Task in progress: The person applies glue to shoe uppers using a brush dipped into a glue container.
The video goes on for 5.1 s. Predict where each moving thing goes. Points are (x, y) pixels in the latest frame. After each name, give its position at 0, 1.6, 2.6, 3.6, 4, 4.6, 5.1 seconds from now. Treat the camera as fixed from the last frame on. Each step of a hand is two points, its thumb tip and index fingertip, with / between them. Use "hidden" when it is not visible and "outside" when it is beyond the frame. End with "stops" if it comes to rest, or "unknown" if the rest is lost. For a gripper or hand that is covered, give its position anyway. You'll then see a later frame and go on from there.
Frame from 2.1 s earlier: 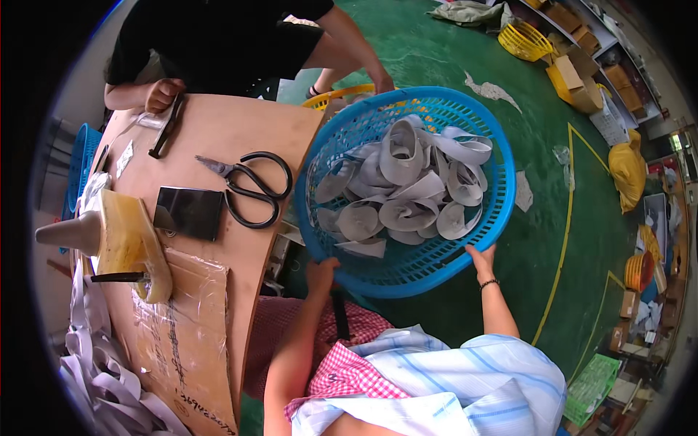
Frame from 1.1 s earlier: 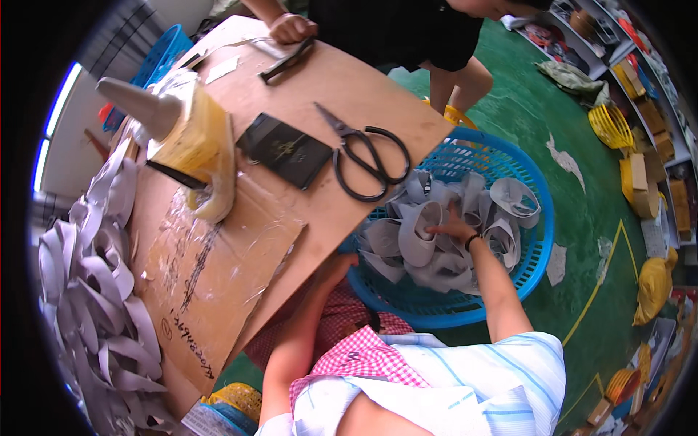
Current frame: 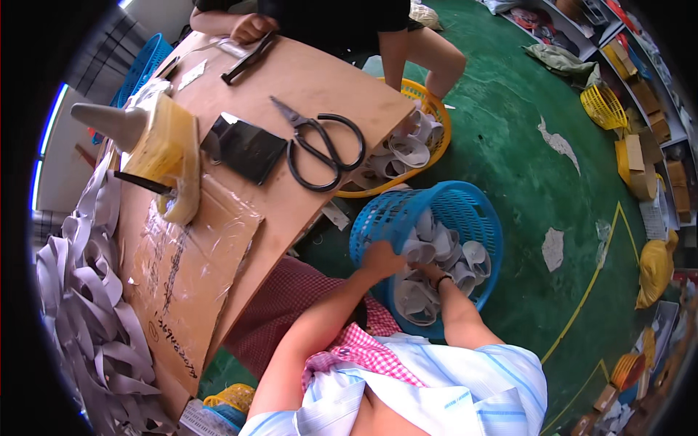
blue plastic basket: (428, 259) (324, 294) stops
black glue brush: (142, 182) (142, 182) (142, 182) (155, 220) (207, 157) (161, 347) (132, 281)
white shoe upper: hidden hidden (131, 256) (153, 321) (173, 324) (173, 331) (136, 314)
white shoe upper: hidden hidden (134, 200) (126, 257) stops
left hand: (394, 258)/(383, 255) (86, 339)/(72, 263) (129, 263)/(114, 251) (181, 344)/(164, 335) (204, 364)/(196, 353) (207, 369)/(197, 362) (163, 351)/(156, 346)
right hand: (406, 262)/(409, 263) (125, 312)/(115, 260) (133, 214)/(114, 198) (167, 217)/(167, 207) (207, 130)/(220, 134) (171, 346)/(172, 340) (138, 282)/(140, 272)

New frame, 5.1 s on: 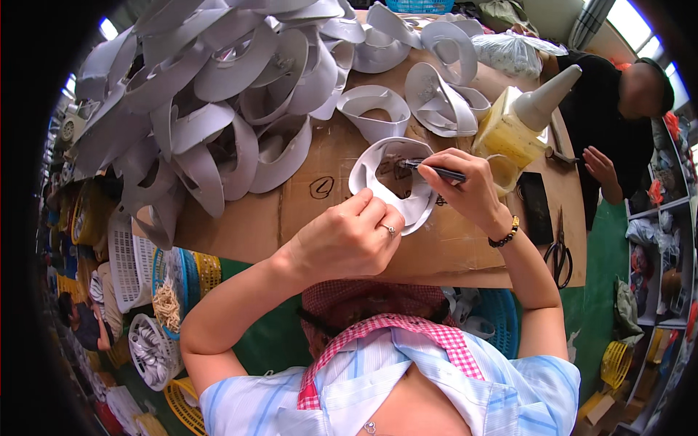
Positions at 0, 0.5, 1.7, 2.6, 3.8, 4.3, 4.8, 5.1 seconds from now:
black glue brush: (434, 170) (468, 152) (426, 241) (417, 199) (494, 190) (509, 197) (513, 196) (522, 200)
white shoe upper: (395, 183) (445, 165) (353, 218) (369, 221) (429, 162) (417, 35) (418, 2) (376, 12)
left hand: (372, 235)/(374, 225) (422, 147)/(429, 143) (312, 237)/(310, 241) (334, 243)/(326, 242) (396, 168)/(401, 150) outside (396, 1)/(412, 0) (364, 35)/(377, 19)
right hand: (425, 171)/(428, 166) (448, 148)/(449, 142) (427, 241)/(426, 234) (413, 205)/(415, 199) (517, 184)/(507, 189) (528, 191)/(522, 196) (529, 188)/(525, 195) (535, 194)/(532, 201)

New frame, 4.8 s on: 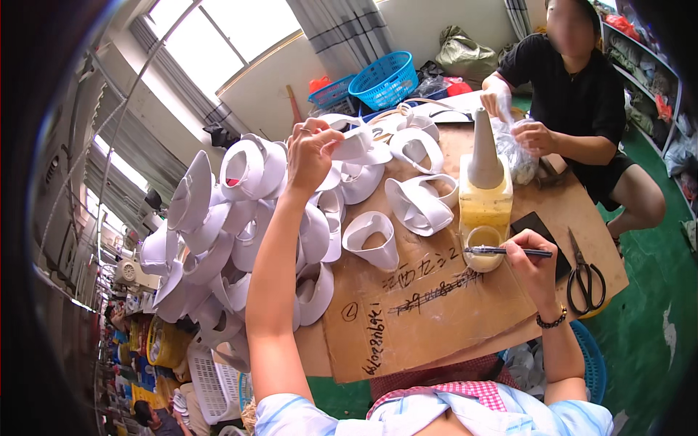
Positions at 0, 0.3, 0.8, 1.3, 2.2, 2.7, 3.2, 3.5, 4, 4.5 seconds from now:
black glue brush: (507, 252) (516, 251) (511, 242) (503, 259) (526, 258) (426, 330) (391, 372) (379, 331) (499, 257) (419, 312)
white shoe upper: (347, 138) (335, 150) stops
white shoe upper: (371, 240) (371, 240) (366, 243) (361, 306) (382, 306) (398, 335) (389, 343) (383, 342) (385, 308) (391, 306)
left hand: (334, 145)/(342, 139) (338, 173)/(340, 154) (377, 265)/(373, 255) (364, 318)/(348, 303) (366, 309)/(358, 298) (383, 349)/(373, 347) (366, 370)/(367, 361) (365, 362)/(364, 349) (359, 286)/(368, 271) (365, 281)/(379, 266)
right hand: (507, 243)/(508, 250) (516, 244)/(517, 252) (508, 237)/(511, 242) (497, 256)/(502, 255) (519, 250)/(524, 254) (420, 334)/(422, 329) (396, 381)/(392, 375) (378, 337)/(377, 330) (495, 254)/(501, 253) (412, 318)/(414, 313)

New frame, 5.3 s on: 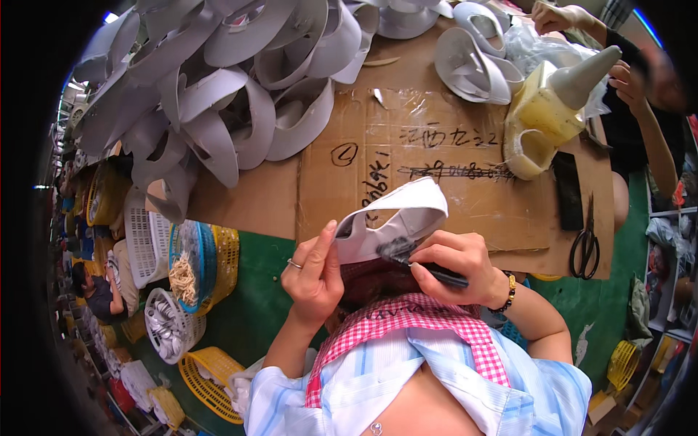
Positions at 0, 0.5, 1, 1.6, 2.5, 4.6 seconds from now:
black glue brush: (423, 265) (541, 155) (543, 184) (406, 212) (520, 196) (544, 155)
white shoe upper: (389, 221) (371, 217) (359, 169) (333, 202) (339, 220) outside
white shoe upper with glitter bow: (470, 68) (470, 68) (470, 68) (470, 68) (470, 68) (412, 141)
white shoe upper: (505, 76) (505, 76) (505, 76) (505, 76) (505, 76) (415, 95)
left hand: (333, 243)/(326, 217) (421, 257)/(409, 246) (339, 184)/(343, 176) (288, 223)/(290, 211) (312, 250)/(307, 238) (349, 118)/(367, 80)
right hand: (419, 270)/(423, 263) (545, 149)/(545, 156) (557, 171)/(545, 179) (407, 208)/(408, 202) (542, 193)/(522, 189) (548, 148)/(548, 151)

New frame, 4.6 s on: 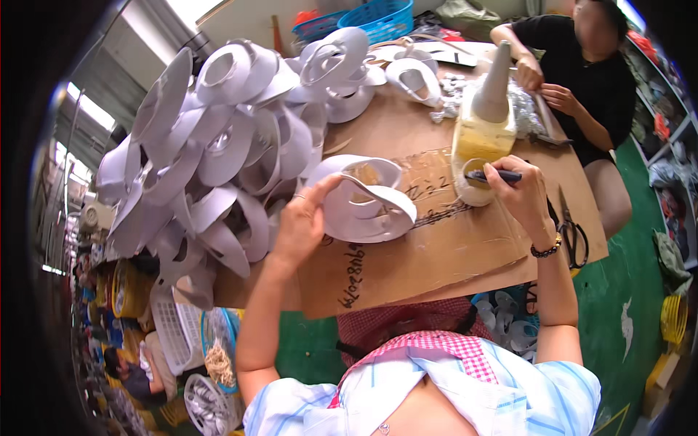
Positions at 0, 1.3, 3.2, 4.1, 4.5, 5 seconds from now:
black glue brush: (494, 175) (404, 154) (466, 197) stops
white shoe upper with glitter bow: (365, 210) (333, 221) (357, 222) (350, 231) (344, 233) (382, 283)
white shoe upper: (358, 174) (363, 156) stops
left hand: (323, 202)/(327, 168) (314, 230)/(308, 208) (369, 259)/(365, 252) (347, 271)/(345, 262) (347, 270)/(342, 259) (365, 314)/(364, 305)
right hand: (492, 169)/(496, 171) (406, 156)/(403, 141) (403, 247)/(389, 242) (388, 254)/(382, 237) (392, 250)/(384, 242) (408, 293)/(391, 276)

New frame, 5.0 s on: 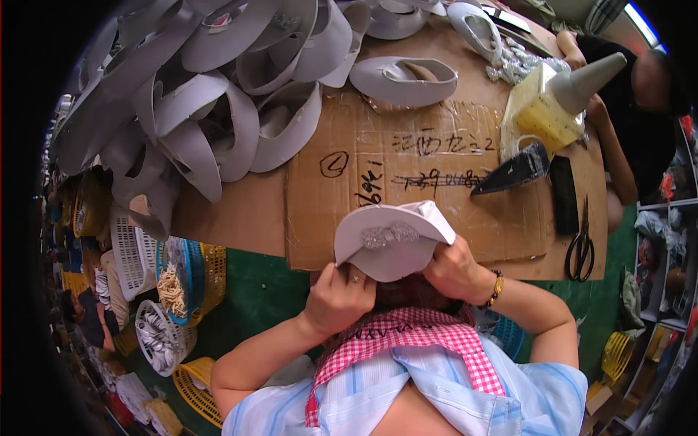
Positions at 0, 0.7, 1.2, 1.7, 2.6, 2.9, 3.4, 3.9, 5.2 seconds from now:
white shoe upper with glitter bow: (392, 240) (397, 168) (413, 168) (424, 168) (401, 176) (385, 183) (350, 184) (374, 202) (374, 170)
left hand: (361, 274)/(362, 262) (386, 258)/(387, 239) (396, 240)/(395, 219) (390, 233)/(392, 207) (377, 238)/(373, 230) (361, 243)/(364, 239) (358, 225)/(348, 201) (370, 234)/(344, 150) (349, 182)/(378, 154)
right hand: (418, 257)/(405, 233) (421, 229)/(419, 211) (446, 202)/(437, 192) (456, 208)/(448, 201) (446, 228)/(442, 217) (435, 231)/(428, 217) (416, 242)/(415, 236) (423, 230)/(426, 223) (414, 188)/(397, 168)

